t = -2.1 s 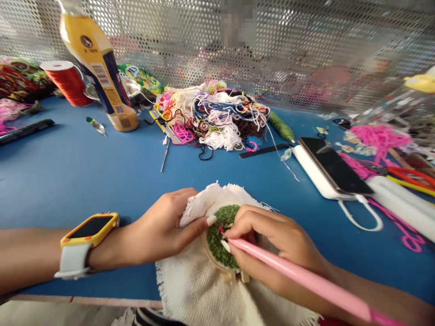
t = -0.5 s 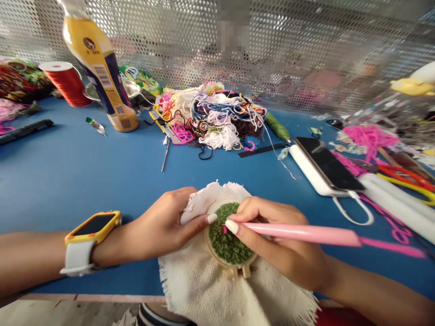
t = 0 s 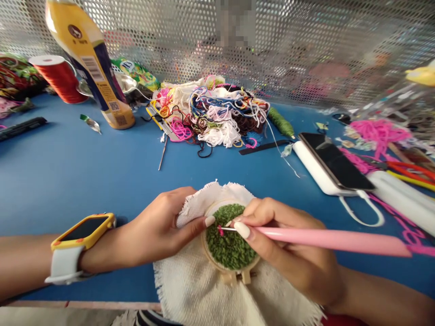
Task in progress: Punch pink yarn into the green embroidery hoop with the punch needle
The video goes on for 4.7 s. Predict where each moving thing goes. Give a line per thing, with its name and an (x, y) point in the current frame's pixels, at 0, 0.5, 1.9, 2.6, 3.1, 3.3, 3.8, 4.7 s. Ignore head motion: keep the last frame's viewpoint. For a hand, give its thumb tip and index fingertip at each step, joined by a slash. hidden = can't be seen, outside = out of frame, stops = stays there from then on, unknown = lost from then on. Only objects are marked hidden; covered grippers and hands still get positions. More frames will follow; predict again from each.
pink punch needle: (321, 238) (297, 278) (310, 239) (282, 262) (296, 243) (309, 245) (329, 259) (322, 250)
left hand: (212, 217)/(202, 222) (211, 215)/(201, 220) (212, 221)/(202, 220) (206, 218)/(200, 219) (208, 217)/(203, 220) (209, 217)/(204, 220) (208, 216)/(200, 221) (220, 230)/(211, 217)
right hand: (243, 224)/(250, 238) (223, 249)/(224, 251) (236, 231)/(246, 240) (217, 235)/(238, 254) (234, 232)/(246, 243) (236, 230)/(255, 242) (242, 233)/(270, 252) (241, 226)/(256, 243)

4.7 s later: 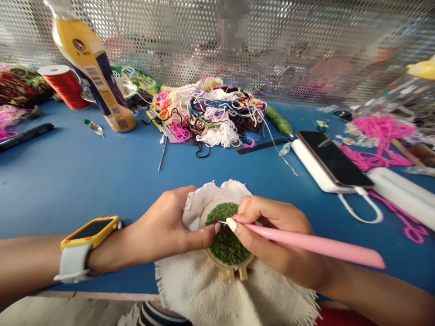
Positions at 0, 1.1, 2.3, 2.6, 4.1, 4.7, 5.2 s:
pink punch needle: (309, 243) (308, 262) (310, 276) (314, 282) (290, 210) (288, 212) (292, 217)
left hand: (215, 226)/(207, 214) (211, 222)/(206, 218) (211, 225)/(207, 219) (214, 222)/(210, 224) (208, 209)/(210, 177) (198, 215)/(215, 188) (203, 216)/(209, 190)
right hand: (235, 222)/(249, 238) (236, 226)/(248, 248) (240, 232)/(255, 254) (234, 229)/(248, 255) (229, 206)/(247, 222) (228, 213)/(244, 232) (232, 209)/(245, 229)

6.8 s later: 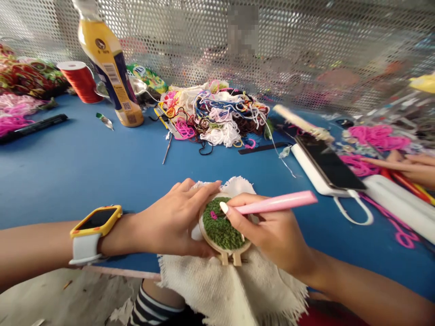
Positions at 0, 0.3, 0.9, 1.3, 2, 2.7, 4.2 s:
embroidery hoop with white cloth and green stitching: (224, 226) (225, 225) (222, 230) (217, 232) (219, 233) (215, 231) (212, 231)
pink punch needle: (272, 205) (270, 210) (272, 211) (297, 256) (324, 272) (307, 285) (271, 299)
left hand: (213, 253)/(228, 187) (220, 241)/(223, 180) (218, 212)/(205, 209) (217, 210)/(215, 202) (209, 230)/(214, 200) (206, 214)/(216, 195) (201, 214)/(204, 206)
right hand: (226, 208)/(228, 223) (226, 210)/(225, 222) (228, 219)/(224, 227) (231, 232)/(226, 242) (235, 233)/(236, 242) (227, 235)/(225, 243) (225, 254)/(228, 270)

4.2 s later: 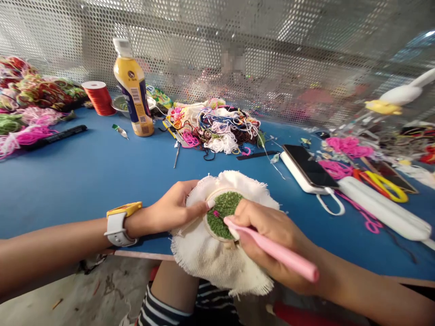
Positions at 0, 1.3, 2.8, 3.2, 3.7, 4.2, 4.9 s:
embroidery hoop with white cloth and green stitching: (223, 216) (231, 216) stops
pink punch needle: (271, 247) (269, 271) (272, 275) (246, 264) (272, 272) (256, 273) (280, 272)
left hand: (215, 202)/(214, 199) (217, 206)/(216, 201) (218, 210)/(220, 202) (215, 212)/(212, 209) (219, 208)/(215, 206) (215, 214)/(211, 211) (217, 210)/(210, 211)
right hand: (237, 225)/(240, 235) (251, 248)/(248, 258) (253, 250)/(255, 268) (227, 236)/(224, 235) (251, 245)/(254, 267) (233, 240)/(230, 241) (253, 243)/(249, 254)

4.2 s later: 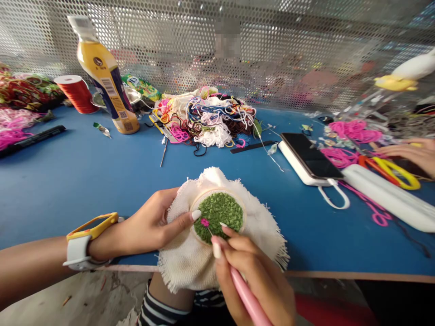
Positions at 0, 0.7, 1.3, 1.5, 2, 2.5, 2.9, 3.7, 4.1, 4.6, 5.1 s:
pink punch needle: (243, 292) (271, 289) (271, 288) (272, 288) (273, 288) (253, 288) (254, 257) (296, 280) (272, 273) (271, 273) hidden
left hand: (199, 220)/(196, 216) (201, 216)/(196, 215) (201, 215)/(197, 217) (202, 213)/(199, 214) (201, 213)/(200, 214) (200, 216)/(203, 216) (200, 216)/(201, 215) (204, 216)/(205, 212) (202, 214)/(206, 210) (200, 215)/(203, 213) (200, 217)/(208, 212)
right hand: (219, 250)/(214, 253) (242, 252)/(237, 267) (242, 251)/(236, 266) (243, 253)/(239, 267) (246, 251)/(241, 268) (223, 249)/(218, 245) (217, 236)/(221, 247) (246, 238)/(246, 259) (225, 237)/(223, 239) (222, 224)/(225, 251) unknown

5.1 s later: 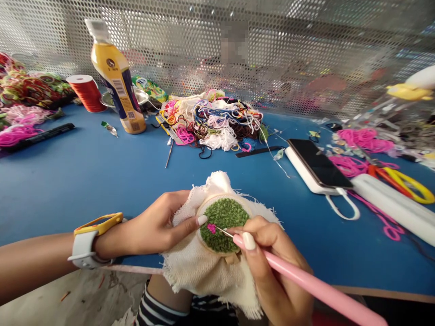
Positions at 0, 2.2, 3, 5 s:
embroidery hoop with white cloth and green stitching: (224, 225) (226, 223) (242, 188) (213, 169)
pink punch needle: hidden (338, 293) (336, 219) (331, 141)
left hand: (206, 221)/(213, 216) (207, 217)/(213, 211) (255, 183)/(238, 193) (176, 133)/(177, 125)

